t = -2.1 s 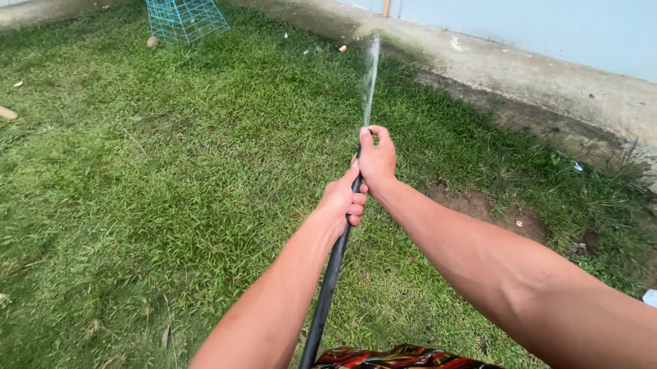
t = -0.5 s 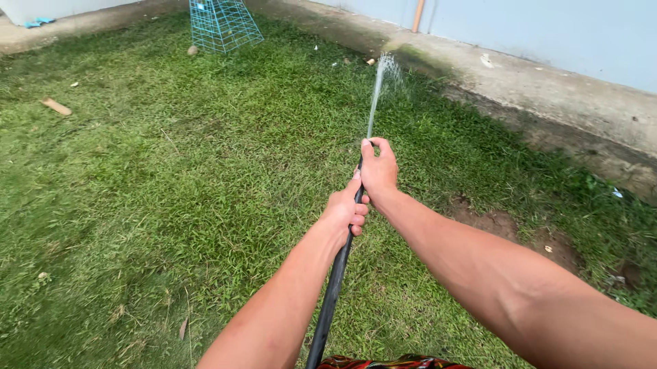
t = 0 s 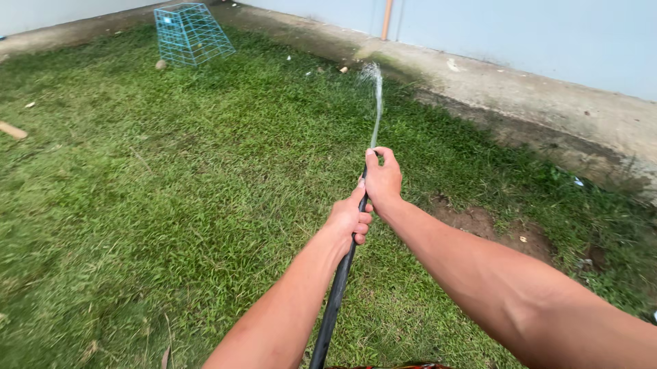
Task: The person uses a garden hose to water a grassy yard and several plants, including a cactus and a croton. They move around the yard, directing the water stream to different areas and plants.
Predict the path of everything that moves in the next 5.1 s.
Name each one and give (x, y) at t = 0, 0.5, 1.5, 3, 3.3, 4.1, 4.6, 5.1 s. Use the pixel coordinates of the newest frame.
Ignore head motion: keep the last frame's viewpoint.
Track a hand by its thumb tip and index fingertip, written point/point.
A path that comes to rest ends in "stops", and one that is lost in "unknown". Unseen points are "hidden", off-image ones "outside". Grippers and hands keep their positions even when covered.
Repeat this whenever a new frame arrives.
black garden hose: (342, 275) (349, 276) (345, 277) (356, 282) (327, 282) (268, 284) (188, 239) (81, 186)
left hand: (360, 181)/(367, 209) (374, 182)/(378, 210) (367, 182)/(373, 209) (389, 190)/(390, 218) (345, 184)/(351, 211) (266, 186)/(278, 211) (177, 161)/(190, 180) (56, 106)/(76, 125)
right hand: (369, 152)/(370, 153) (383, 154)/(385, 156) (376, 154)/(377, 156) (399, 163)/(402, 166) (350, 155)/(352, 157) (271, 156)/(275, 159) (178, 137)/(184, 141) (54, 83)/(62, 88)

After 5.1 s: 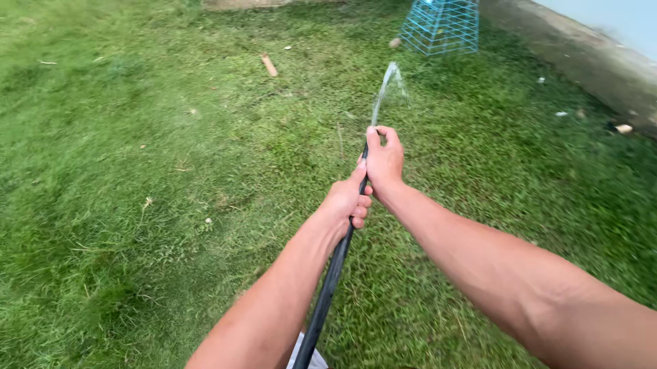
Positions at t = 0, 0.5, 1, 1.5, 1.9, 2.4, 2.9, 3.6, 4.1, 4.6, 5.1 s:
black garden hose: (335, 264) (244, 142) (228, 58) outside outside outside outside outside stops
left hand: (361, 162)/(366, 191) (252, 55)/(259, 77) outside/(238, 4) outside outside outside outside outside outside outside outside
right hand: (370, 129)/(370, 131) (260, 34)/(264, 39) outside outside outside outside outside outside outside outside outside

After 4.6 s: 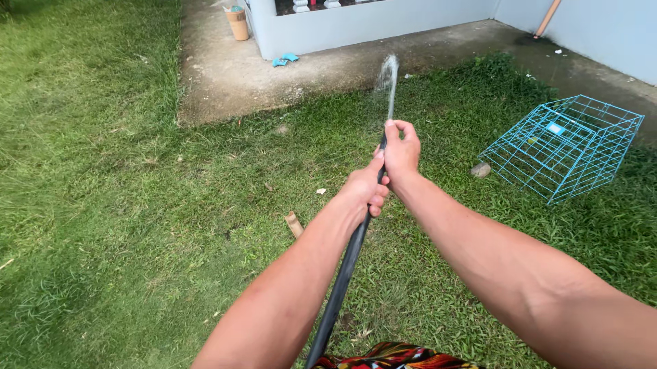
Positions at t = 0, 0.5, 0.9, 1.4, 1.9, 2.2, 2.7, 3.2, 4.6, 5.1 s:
black garden hose: (348, 262) (346, 269) (324, 269) (271, 274) (213, 280) (218, 278) (198, 286) (202, 287) (226, 290) (166, 301)
left hand: (380, 152)/(383, 180) (374, 156)/(379, 187) (345, 152)/(351, 183) (287, 155)/(293, 183) (224, 159)/(233, 185) (242, 160)/(247, 189) (213, 165)/(219, 195) (225, 170)/(230, 198) (265, 176)/(265, 207) (176, 178)/(185, 207)
right hand: (389, 122)/(388, 125) (385, 128)/(386, 131) (354, 125)/(353, 127) (296, 128)/(298, 131) (235, 128)/(240, 131) (258, 131)/(262, 134) (229, 136)/(235, 140) (241, 138)/(247, 142) (287, 146)/(293, 150) (189, 147)/(199, 150)

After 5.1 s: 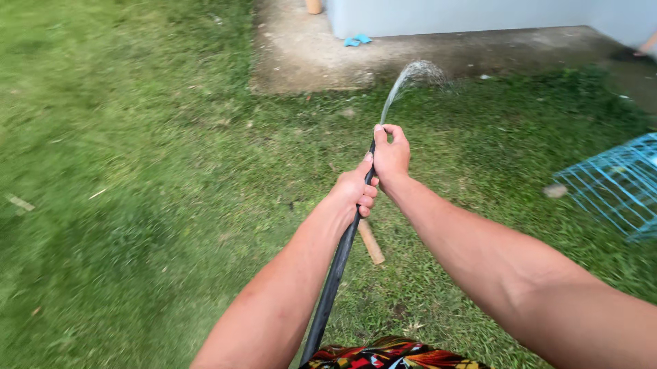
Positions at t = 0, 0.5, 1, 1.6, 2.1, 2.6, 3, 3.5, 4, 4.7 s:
black garden hose: (339, 262) (299, 266) (295, 243) (250, 243) (201, 256) (219, 259) (221, 269) (208, 280) (225, 273) (213, 279)
left hand: (368, 154)/(372, 182) (305, 153)/(315, 180) (291, 139)/(303, 163) (250, 136)/(261, 159) (181, 146)/(197, 169) (215, 151)/(227, 175) (220, 157)/(231, 182) (200, 165)/(212, 190) (230, 160)/(239, 186) (209, 166)/(221, 191)
right hand: (377, 126)/(378, 130) (308, 125)/(311, 129) (292, 114)/(294, 117) (254, 111)/(260, 114) (183, 118)/(191, 121) (223, 124)/(232, 127) (227, 130)/(234, 133) (207, 138)/(215, 141) (240, 134)/(247, 136) (216, 137)/(226, 138)

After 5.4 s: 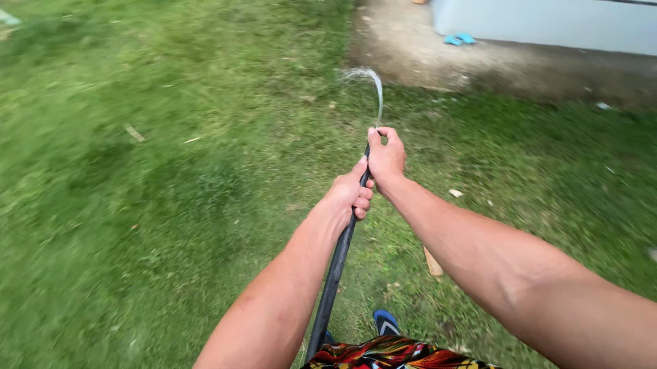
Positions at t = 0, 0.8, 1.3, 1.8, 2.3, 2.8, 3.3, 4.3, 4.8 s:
black garden hose: (336, 263) (449, 302) (537, 360) outside outside outside outside outside outside
left hand: (364, 157)/(368, 184) (525, 203)/(521, 233) (655, 265)/(643, 299) outside outside outside outside unknown
right hand: (371, 131)/(374, 135) (542, 176)/(539, 181) outside outside outside outside outside unknown

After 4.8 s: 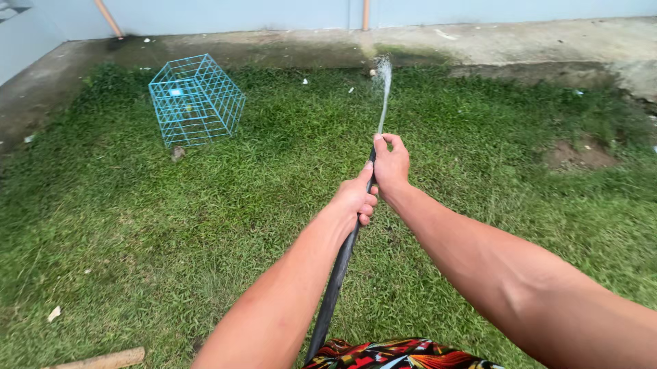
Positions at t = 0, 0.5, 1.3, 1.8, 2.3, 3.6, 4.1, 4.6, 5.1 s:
black garden hose: (340, 266) (334, 289) (398, 292) (499, 325) (532, 349) outside outside outside outside
left hand: (369, 162)/(373, 191) (371, 183)/(373, 213) (453, 190)/(451, 222) (585, 229)/(576, 255) (611, 232)/(603, 263) outside outside outside outside
right hand: (377, 137)/(377, 140) (383, 154)/(384, 158) (465, 161)/(464, 163) (593, 192)/(582, 193) (609, 188)/(593, 183) outside outside outside outside

